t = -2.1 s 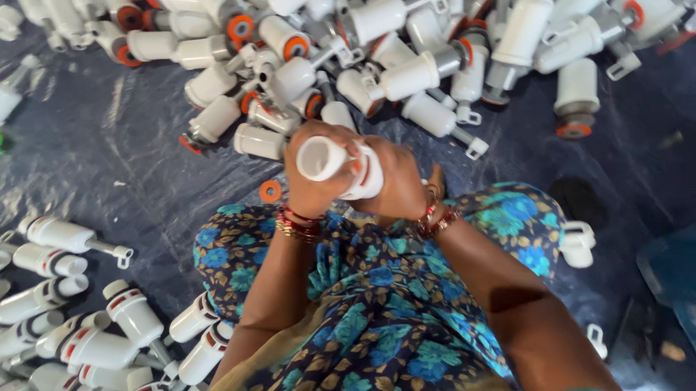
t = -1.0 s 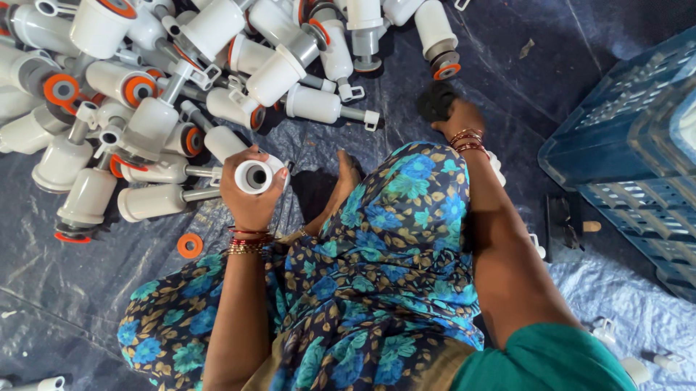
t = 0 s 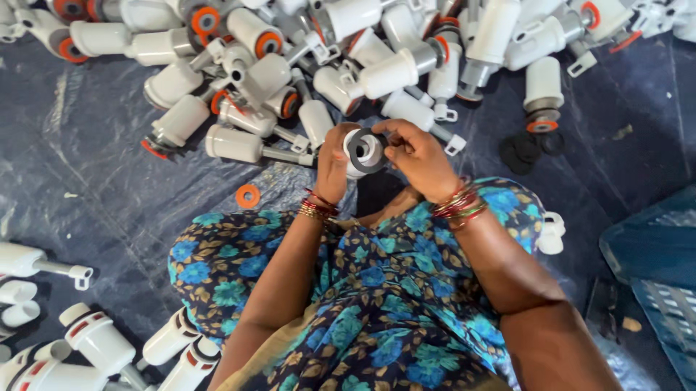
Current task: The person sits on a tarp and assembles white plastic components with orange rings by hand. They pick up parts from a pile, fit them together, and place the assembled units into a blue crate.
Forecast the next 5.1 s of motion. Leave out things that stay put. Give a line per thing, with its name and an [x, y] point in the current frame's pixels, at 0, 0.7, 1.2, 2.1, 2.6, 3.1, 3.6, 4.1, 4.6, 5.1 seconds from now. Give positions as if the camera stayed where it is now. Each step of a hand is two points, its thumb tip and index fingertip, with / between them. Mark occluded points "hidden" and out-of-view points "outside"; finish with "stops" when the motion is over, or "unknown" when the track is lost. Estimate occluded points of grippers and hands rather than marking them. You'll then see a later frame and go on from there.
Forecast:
white flush valve with slotted base: [362, 152] [345, 126] [347, 144] hidden hidden hidden hidden hidden hidden hidden
black rubber washer: [368, 151] [345, 129] hidden hidden hidden hidden hidden hidden hidden hidden
white valve body with orange ring: [238, 146] [238, 146] [238, 146] [238, 146] [236, 150] [277, 149] [353, 153] [369, 174] [372, 164] [357, 159]
white slotted valve base: [551, 232] [551, 232] [551, 232] [551, 232] [551, 232] [551, 232] [551, 232] [551, 232] [551, 232] [580, 204]
left hand: [349, 154]/[356, 128] [332, 130]/[333, 105] [355, 156]/[332, 115] [109, 246]/[82, 235] [253, 139]/[254, 133] [265, 151]/[246, 123] [335, 159]/[318, 150] [348, 191]/[350, 178] [348, 191]/[348, 175] [340, 183]/[338, 168]
right hand: [389, 153]/[379, 131] [352, 136]/[354, 106] [366, 153]/[356, 124] [383, 126]/[385, 117] [375, 129]/[381, 118] [361, 165]/[365, 129] [370, 168]/[381, 133] [394, 197]/[400, 148] [555, 203]/[554, 190] [575, 204]/[600, 195]

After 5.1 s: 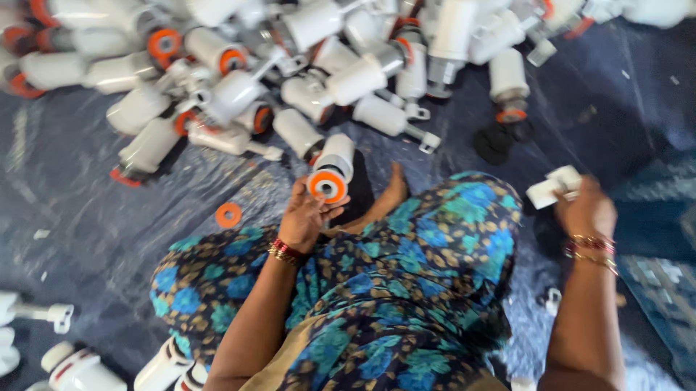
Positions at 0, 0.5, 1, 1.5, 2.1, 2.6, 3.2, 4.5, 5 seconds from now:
white valve body with orange ring: [334, 165] [277, 184] [309, 168] [345, 171] [344, 173] [342, 175] [343, 180] [344, 190] [342, 200]
white slotted valve base: [554, 187] [308, 209] [349, 202] [356, 211] [349, 215] [347, 222] [346, 230] [355, 251] [356, 261]
left hand: [319, 192]/[316, 176] [293, 210]/[302, 185] [339, 204]/[344, 176] [347, 211]/[355, 188] [339, 209]/[343, 192] [341, 211]/[340, 196] [345, 218]/[341, 201] [352, 240]/[352, 221] [351, 253]/[351, 237]
right hand: [550, 187]/[572, 176] [333, 195]/[321, 173] [366, 186]/[358, 175] [373, 201]/[372, 187] [364, 205]/[366, 190] [357, 211]/[361, 194] [356, 218]/[358, 203] [360, 244]/[364, 221] [358, 257]/[361, 234]

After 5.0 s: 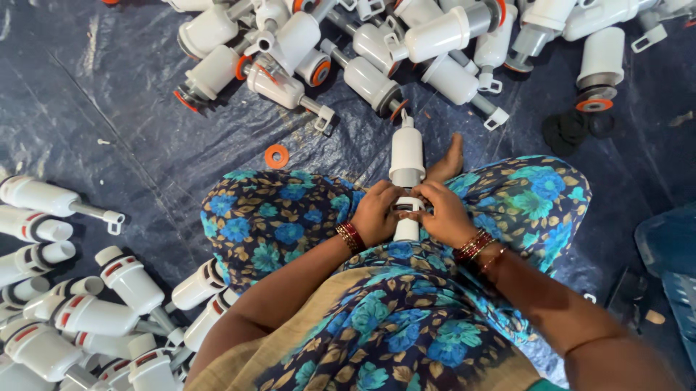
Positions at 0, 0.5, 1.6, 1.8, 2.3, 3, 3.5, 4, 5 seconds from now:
white valve body with orange ring: [407, 154] [407, 156] [404, 153] [404, 151] [406, 157] [407, 147] [405, 147] [417, 172] [388, 309]
white slotted valve base: [408, 217] [406, 217] [401, 214] [402, 210] [401, 209] [401, 195] [398, 197] [371, 194] [336, 337]
left hand: [400, 210]/[405, 194] [401, 209]/[404, 190] [400, 212]/[399, 191] [404, 222]/[401, 185] [412, 236]/[403, 190] [413, 224]/[397, 170] [409, 224]/[390, 170] [360, 220]/[368, 163] [326, 390]/[331, 285]
right hand: [406, 215]/[413, 194] [409, 212]/[416, 190] [403, 209]/[408, 191] [409, 203]/[413, 184] [410, 204]/[409, 189] [412, 192]/[415, 173] [413, 189]/[410, 172] [377, 206]/[389, 200] [381, 225]/[402, 217]

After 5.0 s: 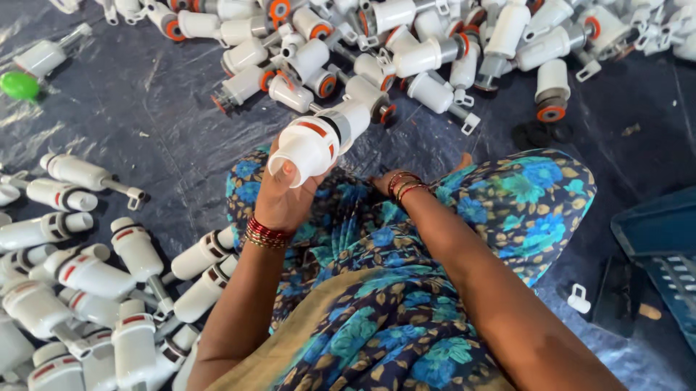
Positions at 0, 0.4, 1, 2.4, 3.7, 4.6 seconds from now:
white valve body with orange ring: [346, 123] [385, 99] [399, 61] [396, 70] [395, 72] [393, 78]
white slotted valve base: [303, 150] [365, 105] [390, 81] [395, 108] [395, 114] [395, 122]
left hand: [289, 165]/[305, 124] [357, 100]/[363, 93] [386, 73]/[386, 68] [397, 130]/[393, 89] [398, 130]/[393, 93] [398, 134]/[393, 97]
right hand: [363, 175]/[384, 179] [383, 158]/[388, 159] [406, 81]/[408, 70] [399, 101]/[401, 88] [396, 112]/[400, 96] [397, 119]/[399, 106]

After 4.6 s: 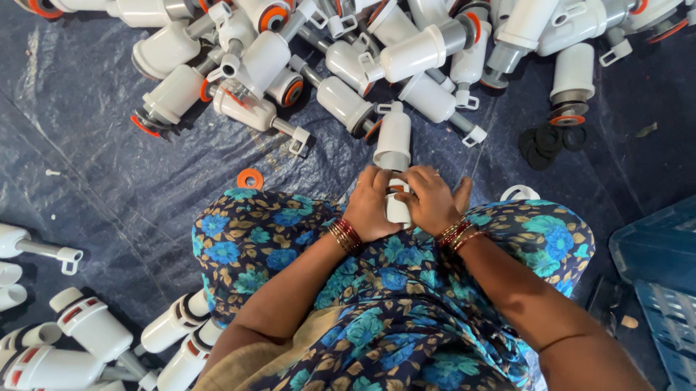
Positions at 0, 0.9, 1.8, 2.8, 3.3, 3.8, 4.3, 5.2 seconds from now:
white slotted valve base: [398, 201] [400, 187] [394, 189] [388, 184] [393, 191] [394, 195] [395, 200] [393, 180]
left hand: [403, 220]/[395, 173] [392, 180]/[394, 158] [381, 170]/[390, 159] [381, 172]/[386, 157] [393, 184]/[391, 163] [391, 184]/[389, 167] [387, 189]/[393, 171] [399, 207]/[388, 152]
right hand: [399, 194]/[401, 175] [410, 175]/[410, 158] [409, 178]/[405, 159] [398, 182]/[400, 158] [396, 185]/[403, 164] [397, 189]/[403, 167] [398, 191]/[402, 175] [405, 175]/[406, 155]

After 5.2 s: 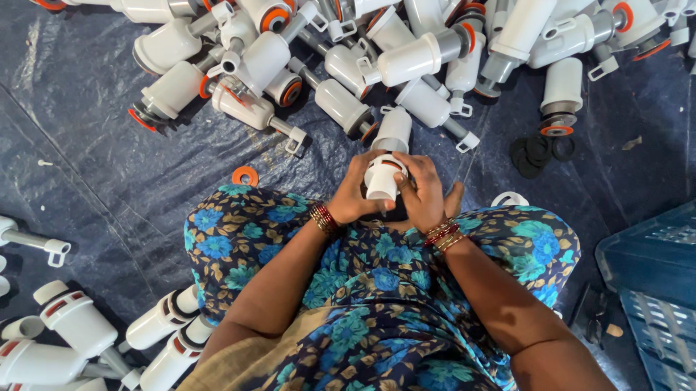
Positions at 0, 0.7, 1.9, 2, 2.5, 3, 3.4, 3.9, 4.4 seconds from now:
white slotted valve base: [383, 178] [384, 180] [387, 184] [387, 187] [385, 190] [381, 195] [379, 190] [381, 200] [382, 187]
left hand: [388, 205]/[380, 151] [389, 203]/[380, 150] [375, 178]/[380, 157] [375, 179]/[384, 158] [382, 183]/[380, 158] [378, 187]/[380, 165] [373, 183]/[375, 164] [375, 192]/[380, 175] [374, 181]/[372, 164]
right hand: [395, 174]/[396, 154] [398, 176]/[398, 155] [397, 179]/[400, 159] [395, 183]/[399, 161] [392, 186]/[398, 167] [385, 187]/[392, 167] [386, 185]/[391, 166] [383, 193]/[391, 176] [391, 184]/[396, 166]

